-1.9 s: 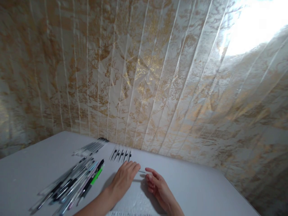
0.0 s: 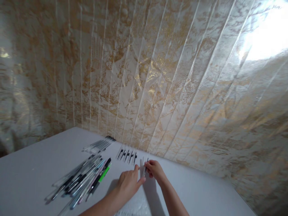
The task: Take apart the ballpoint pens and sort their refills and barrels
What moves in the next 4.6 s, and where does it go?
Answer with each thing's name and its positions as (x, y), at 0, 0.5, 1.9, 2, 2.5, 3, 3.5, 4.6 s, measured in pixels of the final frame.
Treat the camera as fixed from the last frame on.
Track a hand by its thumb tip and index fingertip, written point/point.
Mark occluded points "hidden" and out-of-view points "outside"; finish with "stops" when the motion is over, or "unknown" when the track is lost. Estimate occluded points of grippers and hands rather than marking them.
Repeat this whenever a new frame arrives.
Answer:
clear pen barrel: (144, 166) (138, 163) (137, 159) stops
black pen refill: (146, 166) (140, 162) (138, 160) stops
left hand: (142, 179)/(139, 171) (133, 177)/(133, 165) (131, 158)/(134, 155) (131, 157)/(134, 155) (132, 161)/(133, 155) (127, 163)/(130, 156) stops
right hand: (142, 160)/(146, 169) (140, 159)/(142, 156) (140, 160)/(140, 160) (137, 166)/(136, 166) (143, 157)/(143, 162) (147, 162)/(144, 157) (144, 161)/(141, 153) (142, 158)/(141, 159)

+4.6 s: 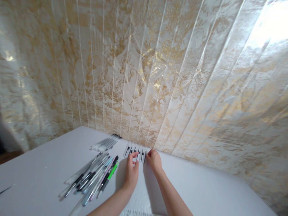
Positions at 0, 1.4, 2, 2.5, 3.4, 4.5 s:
clear pen barrel: hidden hidden (118, 139) (110, 130) (126, 154) (162, 194)
black pen refill: hidden hidden (118, 139) (110, 130) (126, 154) (162, 194)
small black pen cap: hidden hidden (124, 134) (107, 120) (134, 149) (171, 193)
left hand: (136, 161)/(137, 154) (132, 154)/(135, 151) (115, 142)/(115, 142) (111, 137)/(114, 136) (123, 163)/(123, 164) (152, 191)/(156, 195)
right hand: (148, 155)/(147, 156) (174, 188)/(171, 188) (180, 188)/(175, 189) (180, 189)/(176, 189) (181, 188)/(176, 191) (171, 184)/(177, 199)

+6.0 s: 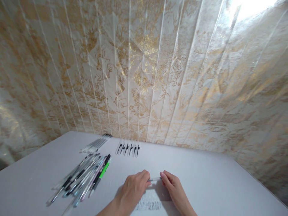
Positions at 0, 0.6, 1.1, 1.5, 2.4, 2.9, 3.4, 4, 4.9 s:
clear pen barrel: (153, 179) (152, 175) (145, 173) (153, 173) (158, 175) (160, 174) (160, 176) (144, 150) (140, 151)
black pen refill: (153, 179) (152, 175) (174, 168) (156, 186) (154, 182) (157, 180) (160, 179) (146, 149) (142, 152)
left hand: (146, 184)/(148, 185) (144, 173)/(150, 174) (141, 173)/(145, 176) (151, 176)/(150, 184) (156, 176)/(154, 191) (157, 180)/(158, 190) (158, 184)/(154, 199) (144, 179)/(147, 170) (143, 181)/(147, 172)
right hand: (160, 172)/(165, 185) (156, 179)/(154, 173) (182, 161)/(179, 166) (166, 165)/(165, 174) (159, 175)/(154, 178) (163, 171)/(156, 169) (164, 170)/(157, 167) (145, 148)/(144, 151) (142, 149)/(142, 146)

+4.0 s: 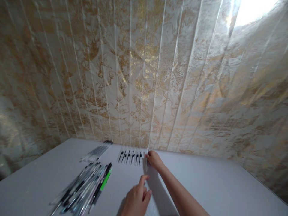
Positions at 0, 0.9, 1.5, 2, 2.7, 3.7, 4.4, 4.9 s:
left hand: (147, 191)/(150, 180) (147, 193)/(151, 182) (135, 170)/(136, 165) (141, 179)/(140, 167) (140, 181)/(141, 169) (140, 181)/(141, 169) (140, 180)/(140, 168) (96, 148)/(93, 147)
right hand: (147, 155)/(147, 158) (144, 156)/(144, 153) (142, 168)/(142, 171) (149, 154)/(147, 156) (150, 159)/(145, 154) (150, 155)/(146, 152) (159, 164)/(158, 160) (177, 178)/(176, 177)

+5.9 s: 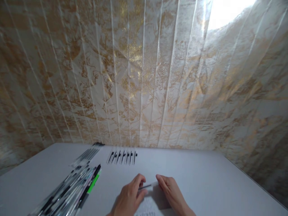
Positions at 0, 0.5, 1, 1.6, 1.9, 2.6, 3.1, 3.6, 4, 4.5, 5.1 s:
clear pen barrel: (147, 186) (148, 186) (148, 183) (149, 185) (149, 182) (147, 181) (146, 182) (144, 182) (152, 179) (153, 180) (141, 160)
black pen refill: (146, 187) (147, 187) (147, 183) (148, 185) (148, 182) (147, 181) (145, 182) (145, 182) (166, 179) (154, 183) (142, 161)
left hand: (144, 191)/(146, 189) (141, 186)/(142, 194) (139, 185)/(141, 191) (140, 192)/(145, 184) (138, 186)/(143, 191) (142, 186)/(148, 185) (142, 185)/(144, 187) (141, 186)/(145, 179) (139, 187)/(141, 191) (150, 188)/(150, 199) (138, 180)/(139, 170)
right hand: (156, 174)/(163, 188) (155, 176)/(162, 185) (157, 175)/(163, 184) (156, 175)/(164, 186) (158, 175)/(163, 185) (154, 175)/(150, 176) (160, 170)/(155, 170) (155, 177)/(152, 178) (165, 168)/(162, 169) (162, 167)/(161, 173) (141, 156)/(141, 159)

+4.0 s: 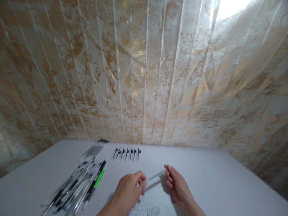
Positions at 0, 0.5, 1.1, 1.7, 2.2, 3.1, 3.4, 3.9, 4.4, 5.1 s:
clear pen barrel: (156, 175) (157, 176) (144, 157) (142, 157) (141, 154) stops
black pen refill: (170, 175) (158, 179) (146, 158) (143, 156) stops
left hand: (144, 182)/(145, 186) (155, 184)/(154, 194) (142, 176)/(143, 167) (139, 176)/(141, 166) (133, 168)/(136, 163) (132, 172)/(133, 163) stops
right hand: (169, 164)/(166, 166) (166, 164)/(165, 170) (144, 153)/(144, 156) (144, 152)/(143, 150) (144, 152)/(141, 153) (145, 147)/(146, 148) (150, 154)/(146, 151) stops

